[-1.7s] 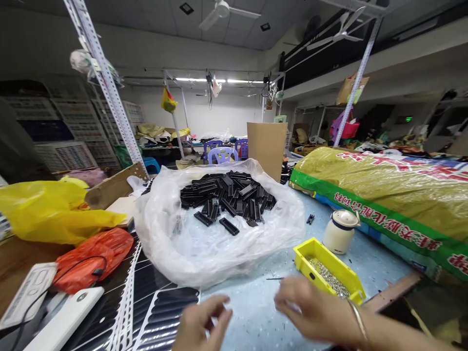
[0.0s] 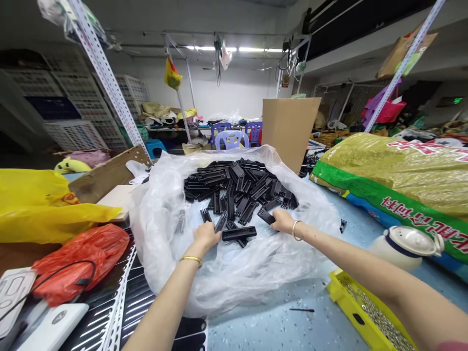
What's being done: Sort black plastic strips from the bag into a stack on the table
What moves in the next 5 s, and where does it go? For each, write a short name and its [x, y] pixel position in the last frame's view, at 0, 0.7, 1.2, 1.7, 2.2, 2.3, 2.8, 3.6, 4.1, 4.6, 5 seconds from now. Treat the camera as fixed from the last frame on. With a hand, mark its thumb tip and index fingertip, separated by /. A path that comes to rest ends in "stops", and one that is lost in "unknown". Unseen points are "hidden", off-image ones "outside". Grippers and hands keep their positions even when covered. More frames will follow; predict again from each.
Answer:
large translucent plastic bag: [230, 234] [230, 234] [230, 234] [230, 234] [230, 234] [230, 234] [230, 234] [231, 223] [222, 215] [224, 214] [224, 233]
black perforated plastic strip: [220, 223] [218, 229] [269, 333] [267, 333] [267, 333] [267, 333] [268, 347] outside stops
black perforated plastic strip: [239, 233] [239, 233] [240, 235] [253, 270] [264, 320] [264, 321] [266, 337] outside stops
black perforated plastic strip: hidden hidden hidden [239, 235] [239, 235] [239, 235] [239, 235] [237, 226] [254, 294] [260, 330] [263, 335]
black perforated plastic strip: [266, 216] [263, 226] hidden hidden hidden hidden hidden hidden hidden hidden hidden
left hand: [219, 232]/[215, 232] [208, 238]/[212, 233] [242, 347]/[254, 335] [227, 288]/[229, 271] [243, 315]/[248, 299] [245, 322]/[250, 300] outside/[256, 339] [244, 281]/[245, 275] [224, 250]/[228, 239] [246, 253]/[238, 230] [252, 299]/[250, 296]
right hand: [272, 227]/[273, 223] [267, 236]/[271, 231] [254, 238]/[251, 229] [274, 270]/[275, 276] [280, 306]/[287, 317] [287, 300]/[290, 304] [317, 310]/[316, 312] [243, 232]/[244, 231] [268, 288]/[266, 285] [266, 300]/[267, 303] [253, 227]/[248, 226]

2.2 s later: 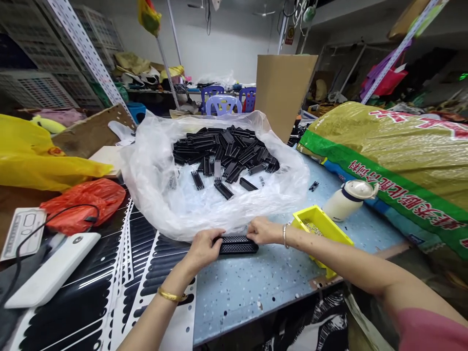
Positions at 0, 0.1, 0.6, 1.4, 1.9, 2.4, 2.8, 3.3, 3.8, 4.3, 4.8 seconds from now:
large translucent plastic bag: [216, 180] [216, 180] [216, 180] [215, 178] [207, 173] [209, 172] [207, 184] [208, 182] [206, 179] [211, 182] [207, 173]
black perforated plastic strip: [239, 250] [239, 250] [238, 256] [232, 259] stops
black perforated plastic strip: [235, 240] [236, 240] [236, 249] [228, 249] stops
black perforated plastic strip: [223, 189] [223, 189] [223, 189] [220, 181] [229, 223] [229, 239] stops
left hand: [221, 239]/[226, 231] [222, 243]/[228, 231] [221, 265]/[230, 253] [225, 221]/[226, 218] [209, 202]/[213, 194] [227, 203]/[222, 187] [229, 231]/[228, 230] [221, 211]/[221, 214] [232, 204]/[226, 204] [223, 197]/[221, 197] [211, 196]/[216, 198]
right hand: [250, 235]/[254, 241] [256, 232]/[258, 235] [276, 236]/[276, 238] [226, 188]/[228, 188] [242, 224]/[241, 223] [239, 230]/[241, 233] [235, 183]/[231, 184] [237, 185]/[239, 189] [230, 189]/[230, 182] [262, 220]/[260, 225] [259, 153]/[252, 154]

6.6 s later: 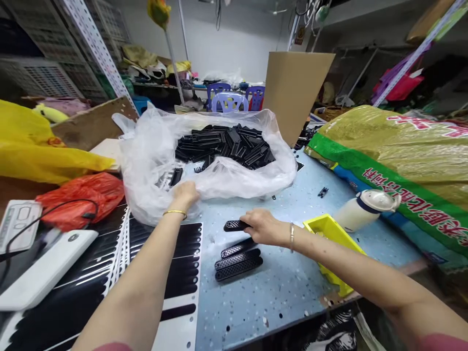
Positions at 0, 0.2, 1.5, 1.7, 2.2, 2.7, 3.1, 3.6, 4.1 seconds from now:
large translucent plastic bag: [208, 164] [212, 165] [214, 177] [214, 177] [214, 177] [214, 177] [209, 180] [209, 184] [199, 176]
black perforated plastic strip: [239, 269] [239, 269] [250, 295] [251, 297] [253, 299] [249, 297] stops
black perforated plastic strip: [238, 259] [238, 259] [249, 283] [250, 285] [253, 287] [248, 284] stops
black perforated plastic strip: [239, 248] [239, 248] [247, 274] [250, 276] [251, 276] [246, 273] stops
black perforated plastic strip: [237, 225] [236, 232] [245, 262] stops
black perforated plastic strip: [253, 182] [253, 182] [253, 182] [253, 182] [253, 182] [253, 182] [253, 182] [247, 181] [258, 167]
left hand: [199, 196]/[194, 190] [204, 201]/[201, 191] [223, 261]/[229, 254] [221, 265]/[225, 255] [225, 263]/[229, 253] [241, 220]/[237, 205] [256, 213]/[247, 207] [237, 216]/[243, 217] [224, 189]/[225, 190]
right hand: [246, 229]/[245, 228] [246, 234]/[245, 235] [258, 246]/[251, 258] [269, 243]/[259, 250] [271, 247]/[257, 258] [287, 248]/[286, 253] [292, 249]/[286, 248] [250, 186]/[249, 186] [255, 175]/[254, 176]

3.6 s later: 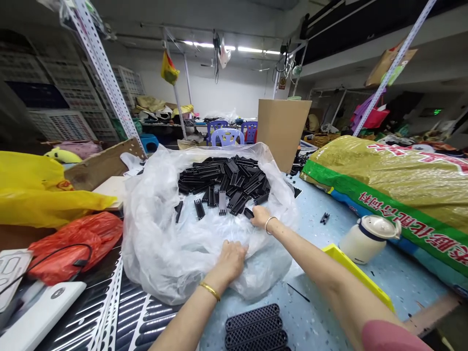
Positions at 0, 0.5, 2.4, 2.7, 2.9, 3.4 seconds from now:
large translucent plastic bag: [211, 219] [201, 211] stops
black perforated plastic strip: [249, 214] [258, 203] [257, 300] stops
left hand: [240, 253]/[247, 254] [225, 222]/[226, 223] [236, 316]/[234, 295] stops
right hand: [252, 218]/[251, 218] [255, 208]/[255, 209] [266, 238]/[268, 231] [269, 249]/[271, 243] [277, 239]/[278, 231] [267, 227]/[269, 220]

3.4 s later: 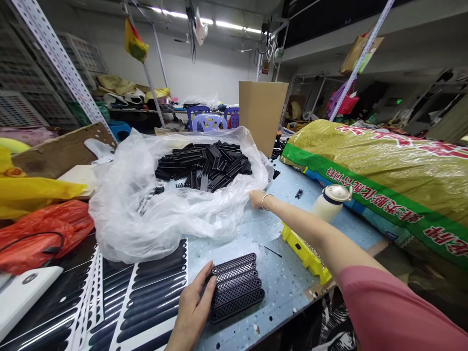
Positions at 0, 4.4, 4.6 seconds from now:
large translucent plastic bag: [181, 193] [178, 184] [178, 185]
left hand: [213, 275]/[214, 262] [220, 183]/[214, 169] [222, 185]/[215, 170]
right hand: [247, 204]/[249, 199] [247, 187]/[249, 184] [254, 197]/[254, 194]

